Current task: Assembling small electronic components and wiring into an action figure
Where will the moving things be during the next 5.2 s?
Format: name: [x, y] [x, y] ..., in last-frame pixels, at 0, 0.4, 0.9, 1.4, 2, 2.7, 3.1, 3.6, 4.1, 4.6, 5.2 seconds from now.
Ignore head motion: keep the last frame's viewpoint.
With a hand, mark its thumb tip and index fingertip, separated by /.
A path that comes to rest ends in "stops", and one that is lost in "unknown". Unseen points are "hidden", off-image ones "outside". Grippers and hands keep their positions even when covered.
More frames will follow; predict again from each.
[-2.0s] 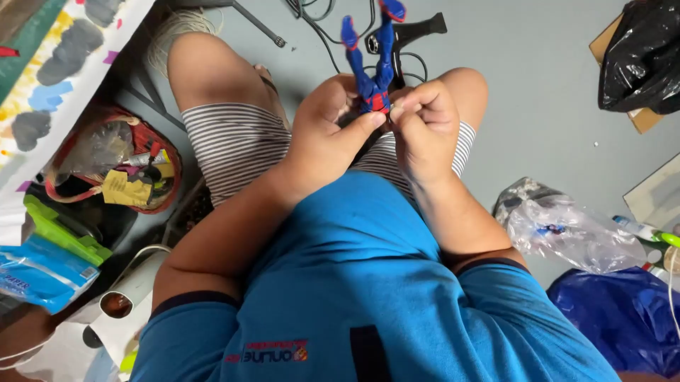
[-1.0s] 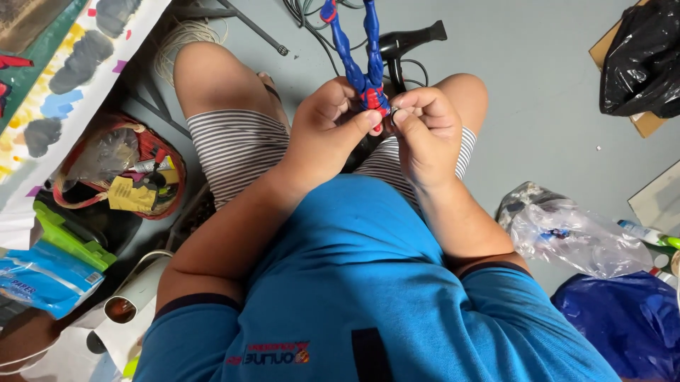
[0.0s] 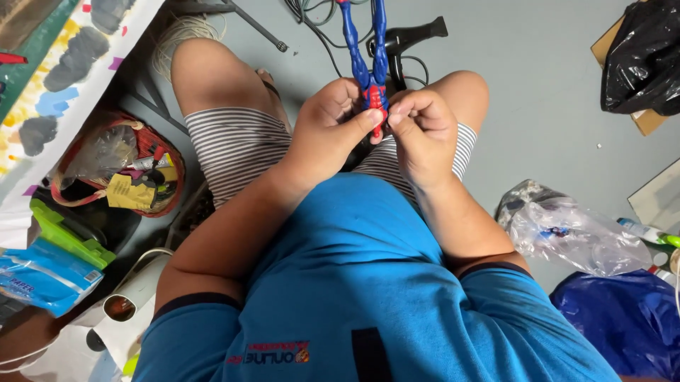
small folded sandpaper scrap: [389, 116] [400, 105] [391, 118] [390, 119] [392, 119] [390, 122] [395, 117] [391, 119] [393, 120] [395, 115] [397, 116]
left hand: [380, 112]/[377, 111] [380, 102]/[379, 103] [383, 113]/[384, 113] [381, 111]/[384, 111] [385, 117]/[385, 113] stops
right hand: [383, 113]/[394, 111] [407, 106]/[406, 92] [396, 112]/[402, 108] [392, 115]/[400, 112] [395, 114]/[403, 111] [390, 119]/[399, 117] [395, 112]/[402, 111] [392, 114]/[401, 111] [386, 115]/[396, 113] [397, 112]/[405, 111] [399, 112]/[408, 111]

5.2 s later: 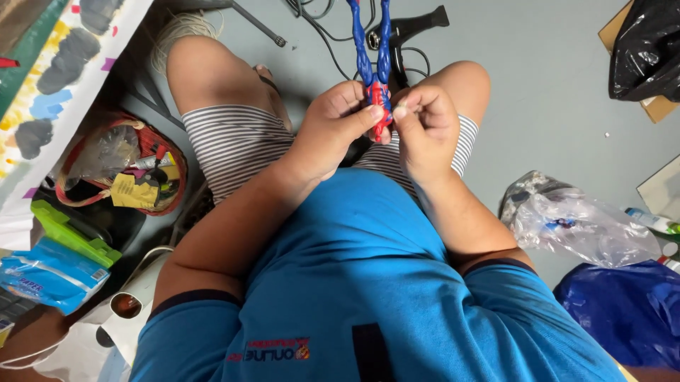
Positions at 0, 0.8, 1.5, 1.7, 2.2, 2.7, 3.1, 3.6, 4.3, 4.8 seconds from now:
red and blue Spider-Man action figure: [376, 85] [376, 86] [376, 84] [377, 84] [381, 86] [381, 87] [380, 87] [379, 88] [385, 91] [388, 106]
small folded sandpaper scrap: [394, 110] [391, 115] [393, 109] [394, 107] [402, 117] [399, 117] [392, 122] [399, 112] [449, 96] [440, 118]
left hand: [384, 107]/[387, 108] [384, 106]/[387, 107] [385, 105]/[386, 107] [387, 106]/[390, 107] [389, 109]/[392, 110] [388, 110]/[389, 109] [387, 107]/[389, 108] [389, 108]/[391, 108] [383, 112]/[399, 105] [389, 131]/[400, 125]
right hand: [397, 106]/[405, 104] [390, 111]/[399, 111] [396, 104]/[404, 103] [395, 104]/[404, 102] [405, 111]/[414, 109] [392, 115]/[402, 116] [389, 116]/[399, 117] [398, 108]/[406, 109] [451, 91]/[453, 92] [441, 119]/[450, 113]

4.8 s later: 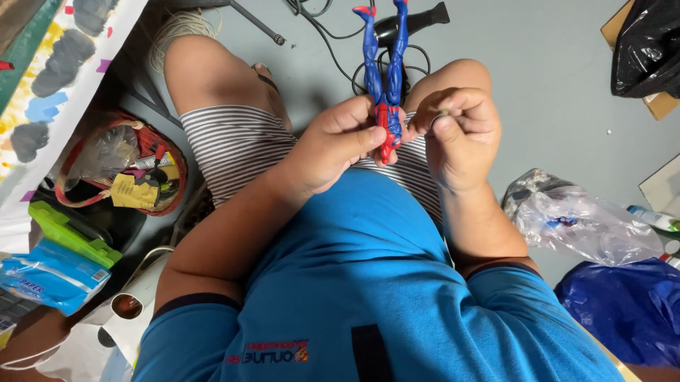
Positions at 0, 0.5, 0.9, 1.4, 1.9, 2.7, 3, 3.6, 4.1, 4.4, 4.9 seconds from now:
red and blue Spider-Man action figure: [386, 106] [369, 116] [372, 123] [373, 120] [372, 118] [372, 112] stops
small folded sandpaper scrap: [439, 118] [416, 134] [402, 130] [398, 128] stops
left hand: [387, 132]/[398, 125] [388, 139]/[392, 114] [390, 138]/[389, 117] [389, 134]/[387, 113] [385, 134]/[382, 113] [381, 131]/[379, 107] stops
right hand: [440, 118]/[449, 112] [415, 127]/[422, 123] [399, 127]/[407, 125] [394, 123]/[402, 122] stops

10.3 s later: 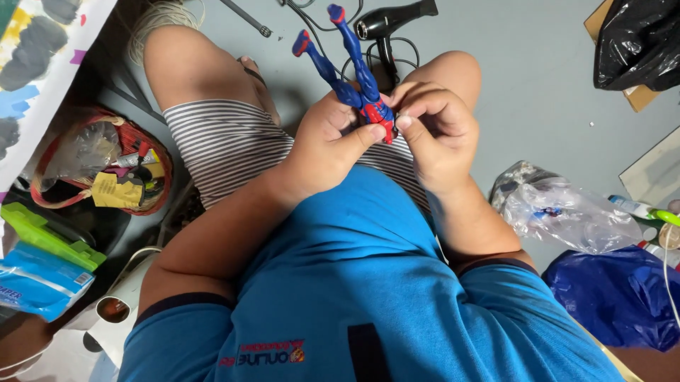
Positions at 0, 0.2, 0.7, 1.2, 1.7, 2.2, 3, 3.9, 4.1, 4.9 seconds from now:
red and blue Spider-Man action figure: [368, 105] [368, 107] [364, 98] [356, 87] [343, 80] [281, 112] [226, 168] [247, 89] [241, 89] [247, 157]
small folded sandpaper scrap: [397, 121] [397, 120] [433, 90] hidden hidden hidden hidden hidden hidden hidden
left hand: [382, 125]/[383, 99] [383, 124]/[386, 99] [379, 119]/[385, 97] [367, 113]/[381, 94] [348, 104]/[357, 97] [279, 136]/[278, 133] [205, 184]/[213, 168] [232, 113]/[213, 72] [235, 104]/[204, 62] [245, 167]/[235, 151]
right hand: [399, 115]/[408, 116] [398, 114]/[407, 114] [434, 83]/[439, 86] [411, 141]/[414, 150] [416, 92]/[418, 101] outside outside [261, 119]/[245, 110] [255, 121]/[243, 114] [297, 91]/[301, 110]

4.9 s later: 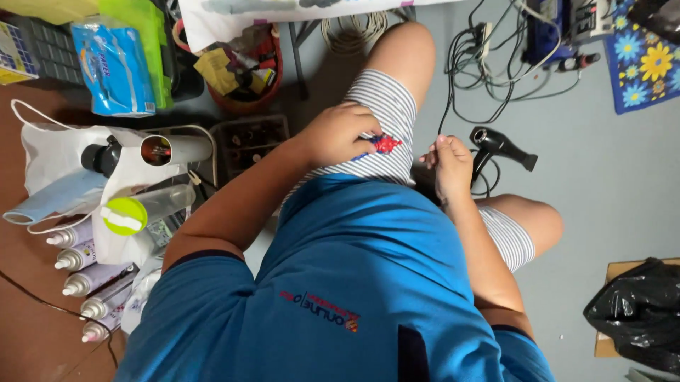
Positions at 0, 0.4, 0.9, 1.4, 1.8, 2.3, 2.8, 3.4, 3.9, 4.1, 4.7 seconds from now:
red and blue Spider-Man action figure: [377, 144] [369, 146] [363, 150] stops
torn yellow and grey sandpaper sheet: [216, 71] [216, 71] [216, 71] [216, 71] hidden hidden hidden [360, 97] [455, 100] [490, 105] [506, 145]
left hand: [375, 150]/[379, 135] [356, 134]/[345, 133] [297, 120]/[307, 116] [253, 117]/[250, 114] [269, 87]/[243, 83] [282, 90]/[263, 75] [248, 106]/[233, 86] [304, 111]/[311, 74] [450, 101]/[438, 88] [511, 97]/[565, 11] [580, 133]/[567, 133]
right hand: [442, 137]/[432, 150] [437, 157]/[428, 158] [434, 151]/[433, 150] [429, 150]/[427, 147] [392, 166]/[392, 144] [381, 150]/[377, 134] [411, 135]/[409, 119] [434, 105]/[432, 99] [564, 94]/[565, 96] [595, 109]/[593, 111] [599, 131]/[603, 134]

